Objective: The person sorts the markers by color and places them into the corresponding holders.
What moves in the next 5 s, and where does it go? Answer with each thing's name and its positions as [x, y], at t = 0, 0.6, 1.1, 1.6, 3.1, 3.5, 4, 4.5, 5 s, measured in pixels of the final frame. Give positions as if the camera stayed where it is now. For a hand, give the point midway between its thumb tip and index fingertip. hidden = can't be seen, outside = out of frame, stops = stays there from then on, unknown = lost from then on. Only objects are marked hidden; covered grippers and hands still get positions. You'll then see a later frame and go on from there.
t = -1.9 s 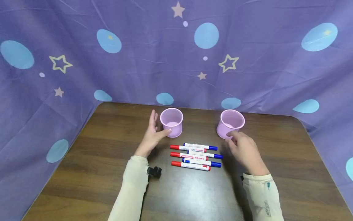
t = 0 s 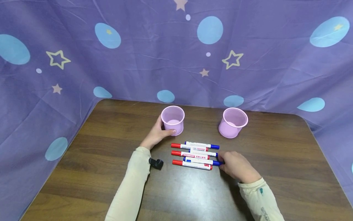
white marker with blue cap: [203, 161] [203, 160] [205, 159] [220, 158] [240, 156] [239, 155] [232, 150] [214, 128] [198, 113]
right hand: [218, 166] [217, 165] [218, 162] [232, 159] [241, 150] [238, 154] [232, 148] [213, 127] [198, 108]

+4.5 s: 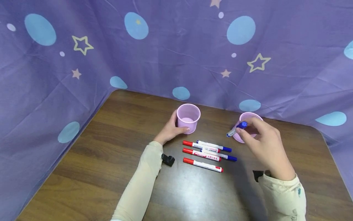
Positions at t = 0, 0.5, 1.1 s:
white marker with blue cap: [236, 130] [221, 113] [210, 104]
right hand: [236, 128] [222, 107] [209, 98]

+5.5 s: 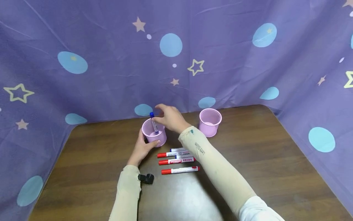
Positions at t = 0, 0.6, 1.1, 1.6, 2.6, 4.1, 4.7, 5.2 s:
white marker with blue cap: [179, 149] [179, 149] [179, 149] [184, 149] [186, 147] [162, 121] [149, 129] [150, 132]
right hand: [150, 114] [182, 132] [195, 147] [195, 150] [196, 146] [161, 114] [143, 122] [143, 125]

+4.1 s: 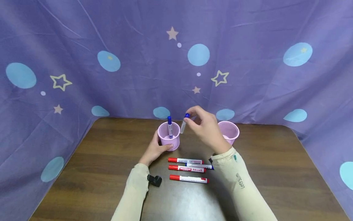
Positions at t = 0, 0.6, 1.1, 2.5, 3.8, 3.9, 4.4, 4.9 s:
white marker with blue cap: [184, 123] [168, 130] stops
white marker with blue cap: [201, 166] [201, 166] [201, 166] [201, 166] [201, 166] [201, 166] [206, 167] [209, 166]
right hand: [181, 118] [162, 123] [161, 127] [161, 124] [193, 142] [200, 151] [213, 169] [216, 168]

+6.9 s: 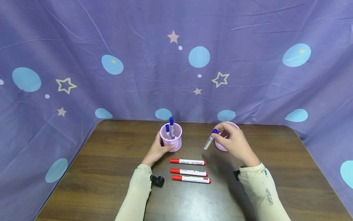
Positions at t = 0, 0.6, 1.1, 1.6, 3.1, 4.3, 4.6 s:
white marker with blue cap: [210, 139] [195, 127] [187, 121] [180, 121] [177, 132] stops
right hand: [210, 135] [192, 121] [184, 114] [176, 115] [173, 128] [172, 126] [173, 124]

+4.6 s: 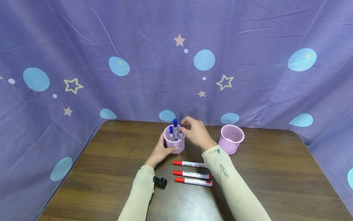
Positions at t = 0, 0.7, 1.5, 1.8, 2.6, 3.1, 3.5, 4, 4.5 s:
white marker with red cap: [191, 164] [191, 164] [191, 164] [191, 164] [191, 164] [191, 164] [190, 162] [188, 158] [186, 155]
left hand: [169, 139] [169, 139] [169, 139] [169, 139] [165, 156] [172, 165] [172, 163] [172, 158] [177, 152]
right hand: [177, 126] [224, 127] [229, 137] [228, 137] stops

